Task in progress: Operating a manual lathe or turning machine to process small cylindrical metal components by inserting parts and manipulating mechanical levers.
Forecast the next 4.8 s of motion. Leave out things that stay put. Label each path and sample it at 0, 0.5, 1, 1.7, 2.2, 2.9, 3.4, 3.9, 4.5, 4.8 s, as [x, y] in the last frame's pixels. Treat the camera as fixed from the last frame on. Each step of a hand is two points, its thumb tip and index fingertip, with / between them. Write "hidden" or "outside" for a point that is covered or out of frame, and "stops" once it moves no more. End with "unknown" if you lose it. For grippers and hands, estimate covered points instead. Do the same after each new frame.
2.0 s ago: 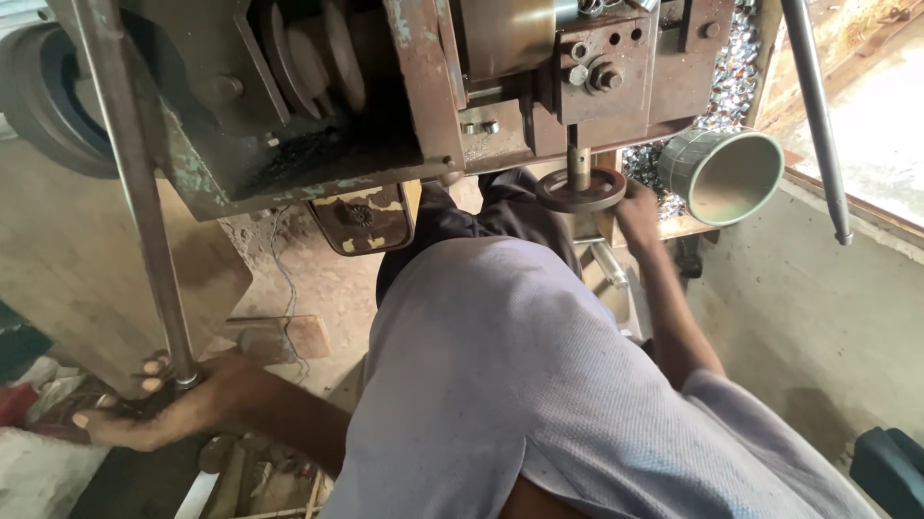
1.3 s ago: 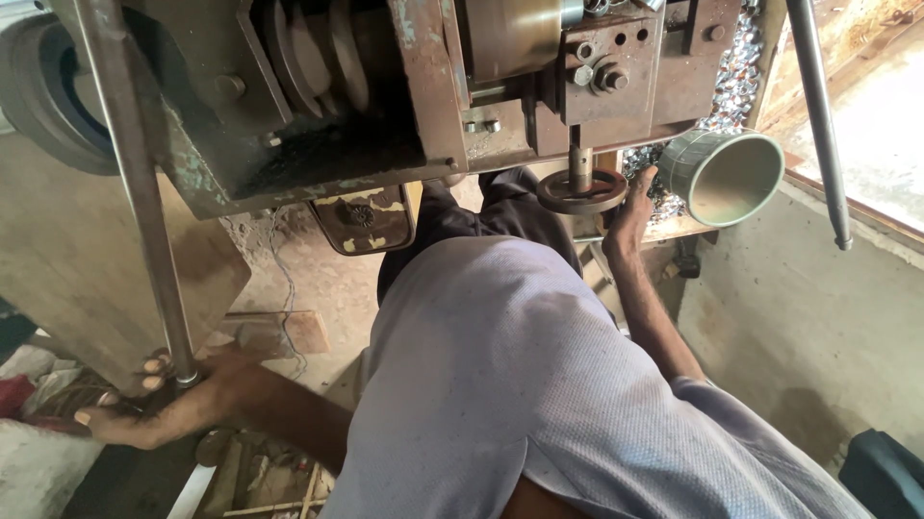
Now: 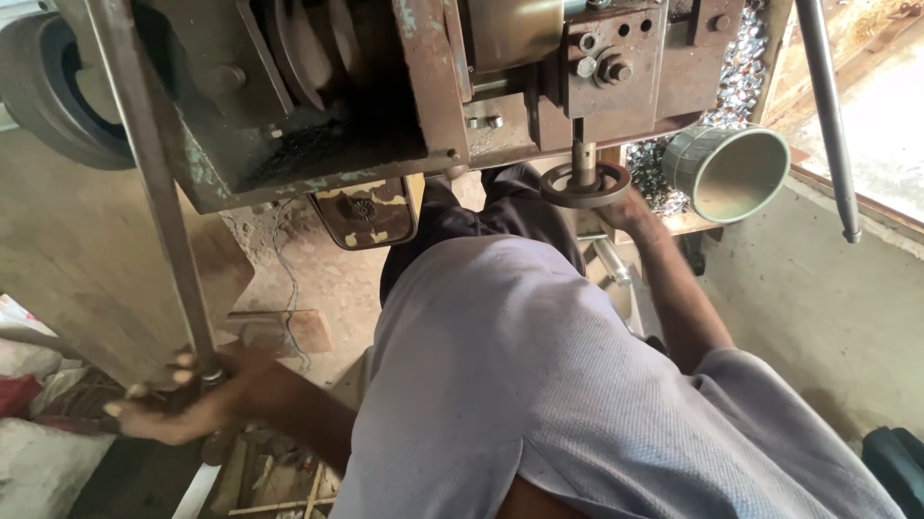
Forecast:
left hand: [174, 358]/[111, 411] [150, 362]/[88, 411] [146, 360]/[85, 410] [150, 358]/[89, 411] [168, 360]/[106, 408] [152, 362]/[97, 404] [153, 359]/[95, 406] [158, 357]/[102, 399] [168, 355]/[113, 404] [170, 352]/[115, 405]
right hand: [562, 190]/[557, 189] [561, 205]/[558, 202] [661, 174]/[605, 174] [547, 202]/[546, 206] [555, 208]/[553, 193] [563, 200]/[558, 190] [663, 178]/[611, 180] [647, 183]/[607, 184] [550, 214]/[543, 200] [571, 192]/[567, 189]

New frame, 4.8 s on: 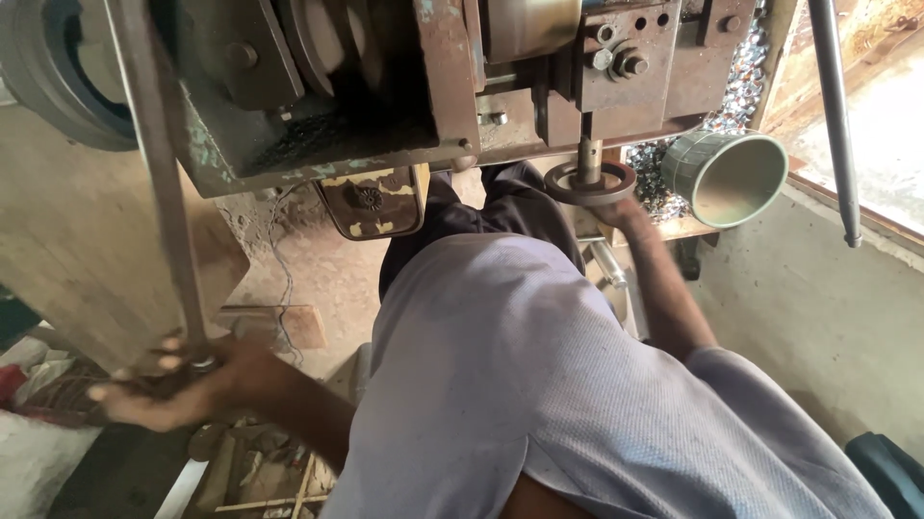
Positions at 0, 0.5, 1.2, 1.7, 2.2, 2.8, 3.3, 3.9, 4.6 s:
left hand: [166, 342]/[109, 394] [148, 350]/[90, 393] [148, 346]/[87, 395] [150, 344]/[86, 393] [174, 344]/[109, 400] [151, 348]/[86, 405] [148, 352]/[92, 401] [150, 349]/[93, 399] [164, 344]/[99, 396]
right hand: [570, 190]/[566, 188] [556, 208]/[554, 192] [662, 169]/[610, 173] [573, 185]/[569, 190] [574, 194]/[561, 187] [557, 206]/[556, 201] [664, 172]/[613, 174] [548, 197]/[548, 208] [571, 192]/[561, 186]

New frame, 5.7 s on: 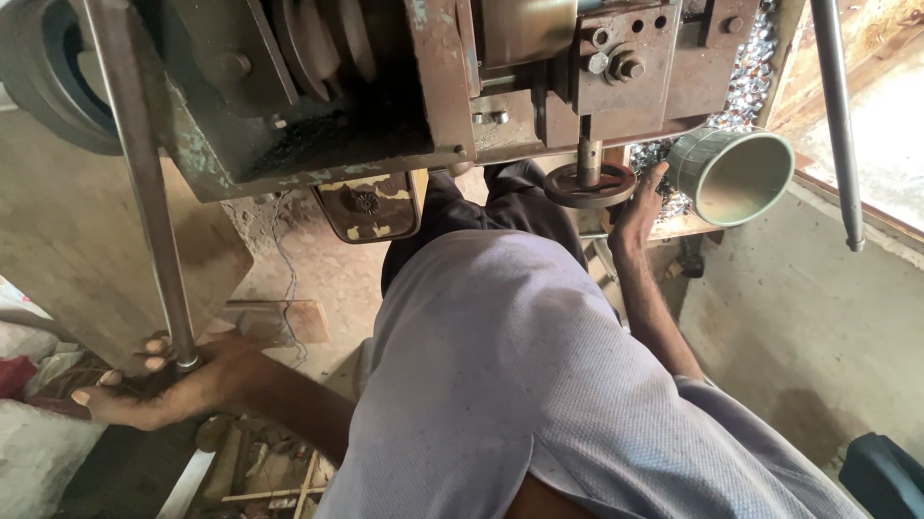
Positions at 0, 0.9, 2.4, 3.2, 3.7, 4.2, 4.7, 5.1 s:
right hand: [668, 167]/[611, 169] [577, 212]/[562, 205] [668, 161]/[614, 164] [581, 214]/[568, 218] [574, 208]/[560, 209] [595, 201]/[578, 200] [668, 170]/[616, 176] [631, 189]/[593, 198]

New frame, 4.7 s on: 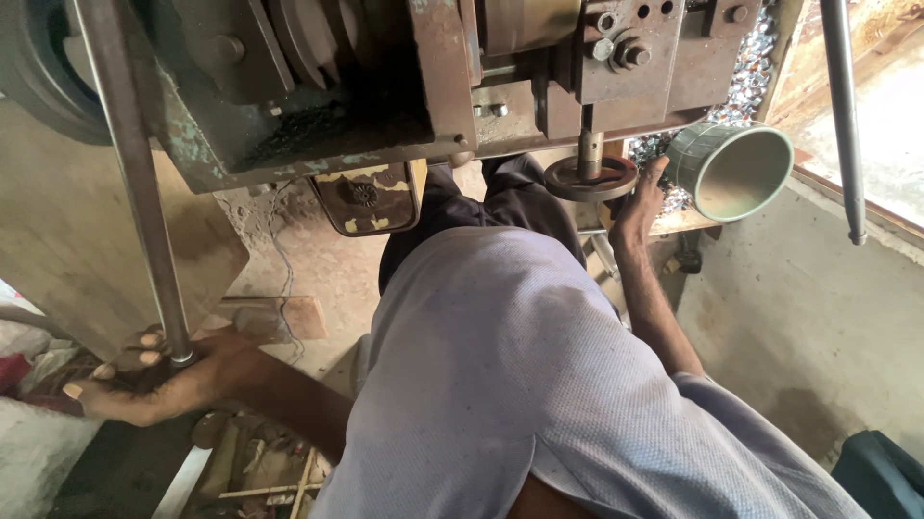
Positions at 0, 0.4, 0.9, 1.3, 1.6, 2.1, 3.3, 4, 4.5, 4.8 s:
right hand: [668, 163]/[615, 169] [631, 182]/[592, 191] [587, 212]/[574, 207] [575, 183]/[565, 178] [599, 195]/[589, 182] [660, 167]/[616, 166] [584, 203]/[570, 202] [599, 191]/[591, 181] [665, 168]/[619, 164] [674, 162]/[620, 168]

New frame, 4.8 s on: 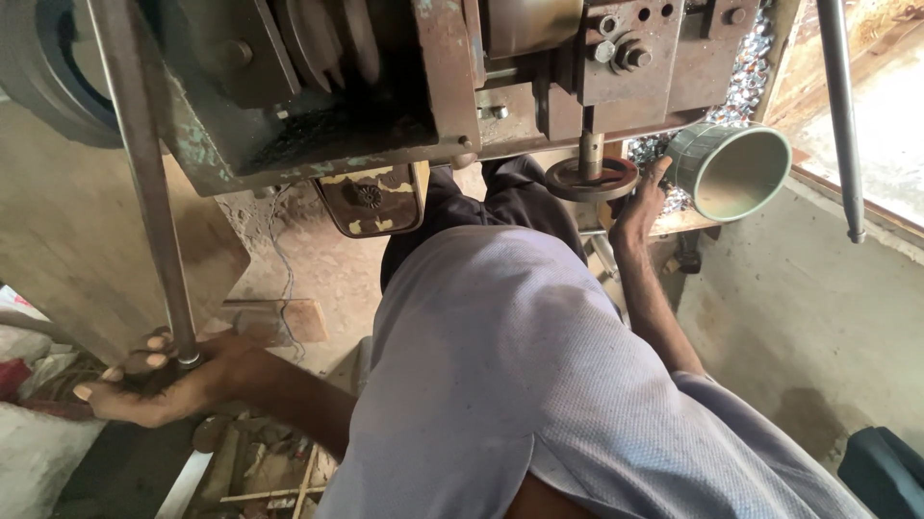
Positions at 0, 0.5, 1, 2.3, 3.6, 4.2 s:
left hand: [150, 340]/[91, 391] [154, 341]/[93, 393] [155, 344]/[94, 396] [151, 340]/[92, 394] [174, 344]/[111, 399] [147, 345]/[81, 396]
right hand: [670, 164]/[617, 170] [568, 187]/[567, 192] [554, 198]/[548, 204] [671, 162]/[617, 163] [579, 183]/[564, 177] [560, 195]/[557, 194]

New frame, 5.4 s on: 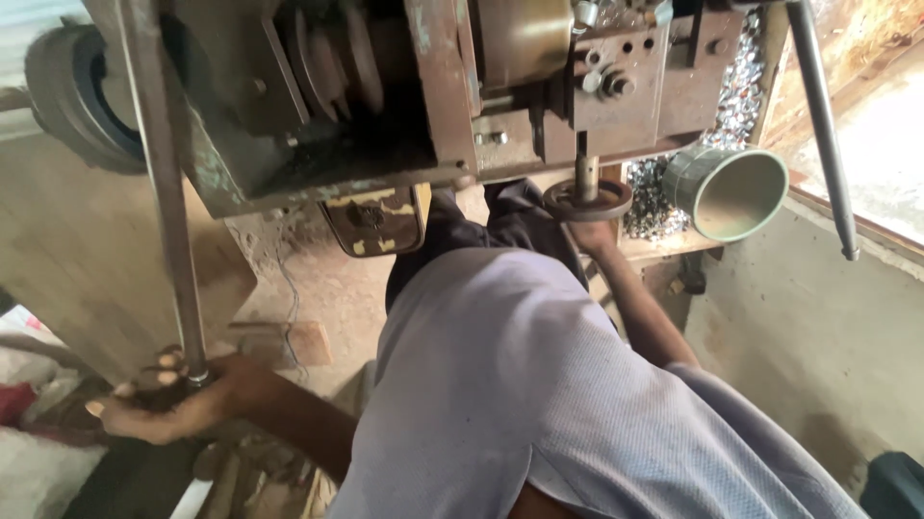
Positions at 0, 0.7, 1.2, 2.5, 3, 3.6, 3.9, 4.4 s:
left hand: [158, 359]/[100, 409] [159, 353]/[102, 405] [161, 351]/[97, 405] [168, 356]/[98, 405] [177, 356]/[116, 403] [162, 354]/[103, 400] stops
right hand: [560, 202]/[561, 200] [554, 207]/[545, 210] [566, 215]/[557, 220] [608, 200]/[597, 202] [573, 210]/[558, 196] [564, 217]/[554, 222] [660, 188]/[613, 189] [660, 175]/[610, 176]

